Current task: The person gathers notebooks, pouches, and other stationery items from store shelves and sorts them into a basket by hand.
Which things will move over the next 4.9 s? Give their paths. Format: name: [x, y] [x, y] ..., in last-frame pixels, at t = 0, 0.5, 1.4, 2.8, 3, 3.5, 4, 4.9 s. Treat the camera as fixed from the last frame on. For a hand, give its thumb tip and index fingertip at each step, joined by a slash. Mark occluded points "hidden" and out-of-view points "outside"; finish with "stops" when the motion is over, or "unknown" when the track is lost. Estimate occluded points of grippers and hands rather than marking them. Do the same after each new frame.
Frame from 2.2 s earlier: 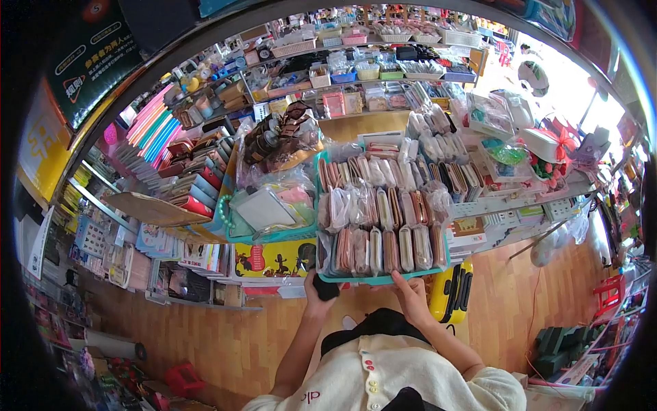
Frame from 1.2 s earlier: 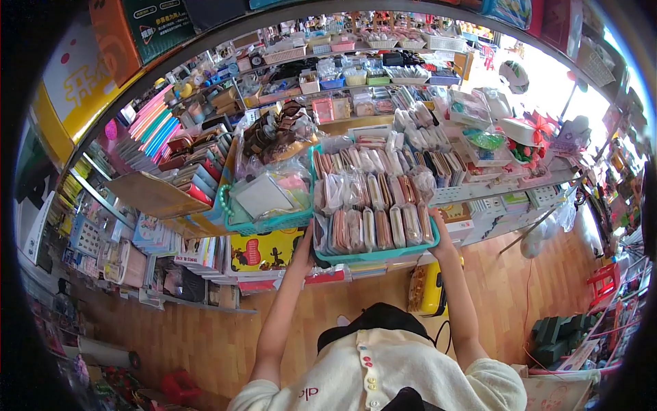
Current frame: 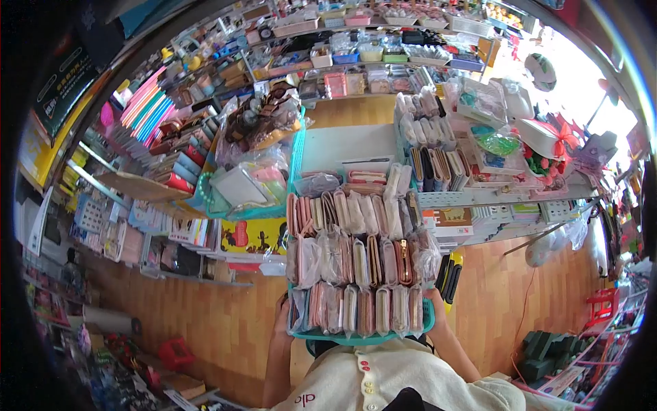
teal plastic basket of wallets: [358, 257] [370, 288] [368, 364] [351, 300] stops
small black handheld device: [298, 326] [308, 348] outside [337, 328] [337, 328] [330, 339] [325, 364] [326, 363]
blue patterned wallet in clear wrap: [316, 185] [312, 225] [319, 351] [328, 288] [328, 290] [328, 296] [327, 293] [328, 287]
bunch of pink wrapped wallets: [368, 179] [364, 207] [349, 329] [343, 278] [343, 279] [342, 284] [341, 283] [342, 278]
light blue and white wrapped wallets: [398, 180] [399, 202] [369, 319] [353, 274] [352, 275] [351, 281] [351, 283] [353, 275]
bunch of gray and cream wrapped wallets: [401, 215] [408, 241] [375, 341] [358, 285] [357, 285] [356, 289] [357, 287] [358, 284]
bunch of white, pink and brown wallets: [354, 213] [354, 245] [349, 349] [341, 288] stops
bunch of pale pink cartoon wallets: [302, 215] [301, 259] [322, 368] [327, 298] stops
left hand: [288, 298]/[297, 289] [312, 344]/[308, 329] [350, 409]/[347, 404] [336, 321]/[336, 318] [337, 321]/[338, 319] [320, 328]/[322, 328] [328, 352]/[321, 353] [340, 314]/[334, 313]
right hand: [426, 289]/[412, 286] [444, 311]/[431, 302] [431, 364]/[416, 360] [376, 303]/[373, 303] [376, 302]/[373, 300] [371, 296]/[372, 289] [365, 315]/[370, 305] [371, 316]/[380, 304]

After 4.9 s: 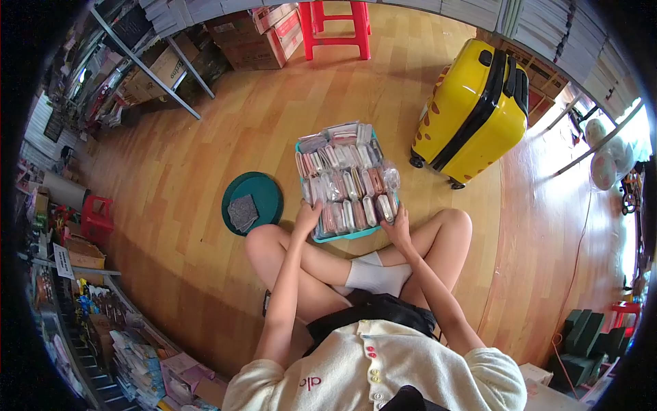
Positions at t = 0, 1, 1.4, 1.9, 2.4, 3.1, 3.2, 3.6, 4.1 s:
gray cloth: [242, 212] [242, 212] [241, 212] [231, 209] [244, 275] stops
white wallet in clear wrap: hidden hidden hidden hidden hidden [240, 180] [239, 195] [247, 194] [251, 192]
blue patterned wallet in clear wrap: [313, 143] [305, 207] [310, 215] stops
bunch of pink wrapped wallets: [343, 136] [304, 176] [307, 185] stops
light blue and white wrapped wallets: [363, 134] [310, 156] [309, 164] stops
bunch of gray and cream wrapped wallets: [369, 155] [333, 157] stops
bunch of white, pink and brown wallets: [336, 158] [326, 190] stops
bunch of pale pink cartoon wallets: [306, 165] [325, 220] [333, 224] stops
left hand: [322, 199]/[307, 201] [295, 197]/[297, 211] [243, 188]/[240, 184] [221, 221]/[218, 214] [223, 247]/[222, 246] [225, 190]/[229, 194] [228, 204]/[229, 210] [243, 190]/[234, 194] [301, 223]/[295, 222]
right hand: [381, 221]/[402, 200] [395, 208]/[409, 190] [401, 205]/[410, 188] stops

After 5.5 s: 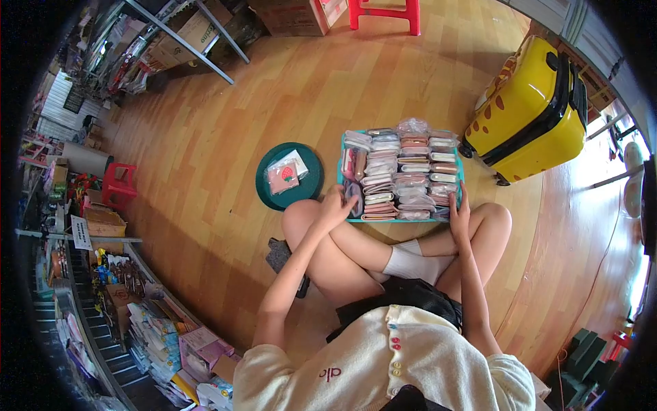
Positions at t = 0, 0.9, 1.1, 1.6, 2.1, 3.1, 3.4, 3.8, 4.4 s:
blue patterned wallet in clear wrap: [353, 196] [283, 169] [273, 167] [279, 167] stops
bunch of pink wrapped wallets: [354, 163] [354, 163] [354, 163] [353, 163] [358, 161] [263, 159] stops
light blue and white wrapped wallets: [357, 140] [357, 140] [357, 140] [357, 140] [357, 140] [357, 140] [361, 145] [283, 166] [289, 190]
left hand: [354, 197]/[342, 190] [264, 176]/[270, 174] [255, 173]/[262, 172] [357, 163]/[344, 153] [362, 168]/[345, 154] [349, 158]/[345, 124] [357, 156]/[360, 139] [279, 171]/[274, 168] [389, 156]/[383, 121]

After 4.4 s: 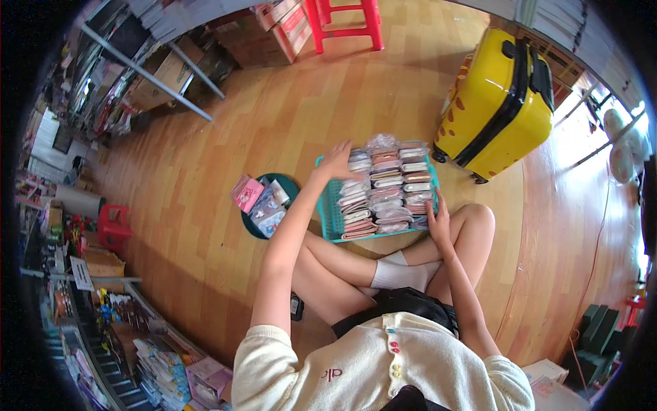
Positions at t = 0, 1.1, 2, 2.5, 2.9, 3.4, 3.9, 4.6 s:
bunch of gray and cream wrapped wallets: [358, 160] [343, 167] [266, 193] [277, 189] [279, 190] [273, 189] stops
left hand: [360, 175]/[350, 142] [340, 183]/[336, 153] [263, 192]/[255, 187] [281, 191]/[272, 191] [285, 189]/[257, 191] [285, 188]/[250, 189] [341, 197]/[319, 162] [351, 217]/[344, 170]

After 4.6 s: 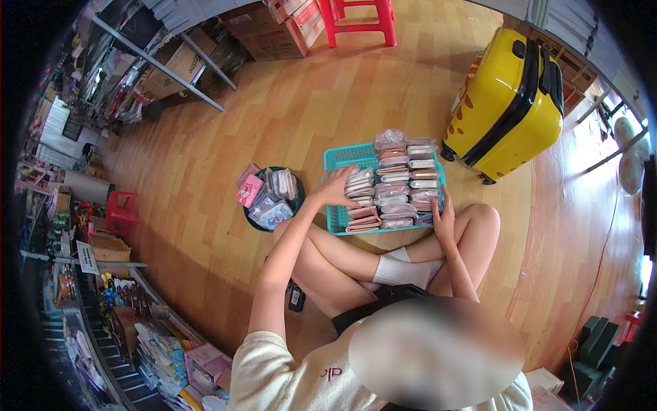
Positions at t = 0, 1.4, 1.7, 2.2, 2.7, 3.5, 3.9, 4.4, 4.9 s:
bunch of white, pink and brown wallets: [358, 186] [248, 197] [256, 198] [254, 200] stops
bunch of pale pink cartoon wallets: [363, 220] [363, 220] [363, 220] [363, 220] [363, 220] [242, 193] [240, 193] [244, 197] [250, 197]
left hand: [356, 210]/[351, 164] [247, 202]/[236, 211] [273, 205]/[238, 211] [248, 215]/[236, 211] [329, 219]/[308, 187] [229, 197]/[230, 192] [245, 210]/[243, 194] [255, 217]/[246, 196] [400, 233]/[397, 184]

